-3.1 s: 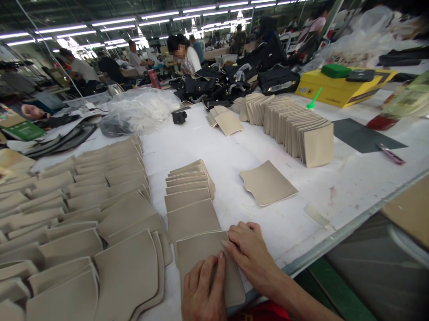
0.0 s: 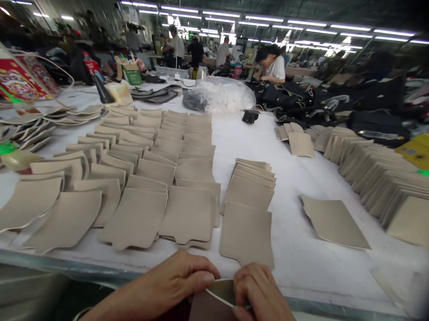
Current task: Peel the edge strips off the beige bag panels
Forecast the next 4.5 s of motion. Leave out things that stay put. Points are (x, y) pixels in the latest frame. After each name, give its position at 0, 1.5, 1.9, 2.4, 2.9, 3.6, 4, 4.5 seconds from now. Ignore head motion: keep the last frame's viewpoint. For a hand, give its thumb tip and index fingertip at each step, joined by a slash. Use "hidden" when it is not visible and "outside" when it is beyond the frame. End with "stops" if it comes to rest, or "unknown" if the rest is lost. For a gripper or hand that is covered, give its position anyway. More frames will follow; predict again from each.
beige bag panel: (214, 303) (217, 307) (222, 308) (225, 309) (234, 311) (234, 316) (232, 320) (228, 305)
left hand: (220, 270)/(221, 294) (209, 283)/(206, 304) (216, 288)/(220, 301) (217, 290)/(222, 299) (217, 292)/(223, 297) (224, 286)/(225, 300) (225, 282)/(231, 297) (208, 276)/(205, 291)
right hand: (231, 295)/(238, 308) (234, 276)/(232, 294) (232, 276)/(236, 293) (229, 303)/(234, 298) (232, 307)/(241, 304) (245, 298)/(256, 307) (237, 295)/(237, 291) (250, 297)/(247, 309)

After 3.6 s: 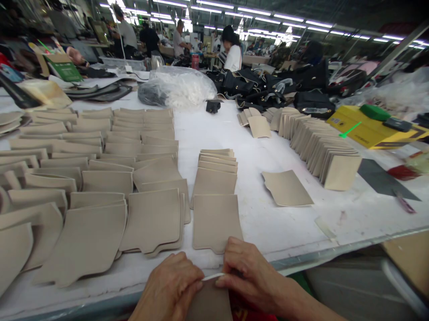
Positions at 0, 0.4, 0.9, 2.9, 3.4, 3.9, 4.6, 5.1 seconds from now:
beige bag panel: (210, 301) (209, 305) (204, 293) (285, 188) (289, 183) stops
beige bag panel: (217, 220) (217, 220) (217, 220) hidden hidden (219, 257) (195, 290) (188, 299)
left hand: (198, 278)/(202, 289) (199, 273)/(206, 285) (180, 275)/(180, 290) unknown
right hand: (214, 282)/(229, 284) (210, 282)/(211, 277) (220, 279)/(221, 290) (307, 195)/(312, 195) (273, 202)/(271, 193) (230, 254)/(229, 250) (224, 272)/(209, 264) (208, 273)/(202, 277)

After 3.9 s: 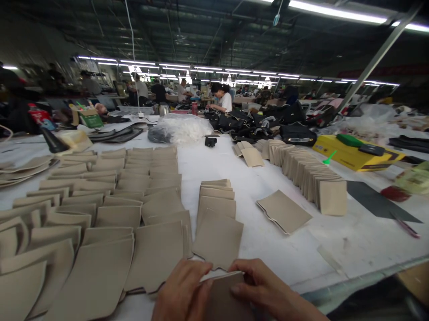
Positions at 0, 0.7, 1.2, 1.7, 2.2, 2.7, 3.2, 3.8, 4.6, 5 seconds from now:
beige bag panel: (223, 299) outside outside outside outside outside outside outside outside outside
right hand: (232, 290)/(232, 288) (228, 316)/(212, 307) (212, 319)/outside (203, 318)/outside (204, 309)/outside outside outside outside outside outside

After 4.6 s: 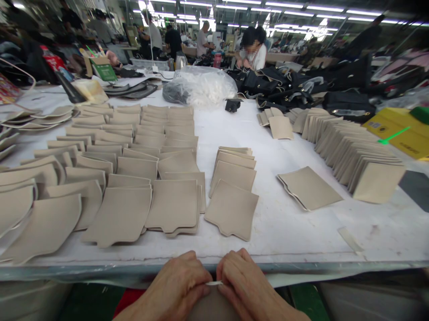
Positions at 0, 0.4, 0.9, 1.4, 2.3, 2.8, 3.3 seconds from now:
beige bag panel: (213, 304) (223, 306) (225, 303) (229, 304) (217, 295) (202, 297) (205, 293)
left hand: (206, 287)/(201, 302) (212, 287)/(212, 308) (206, 283)/(209, 296) (220, 282)/(215, 302) (190, 287)/(196, 287) (199, 271)/(196, 289) (199, 272)/(199, 283)
right hand: (226, 285)/(227, 293) (232, 297)/(228, 288) (231, 296)/(234, 292) (233, 290)/(241, 296) (242, 281)/(248, 290) (207, 275)/(208, 284) (206, 274)/(207, 279)

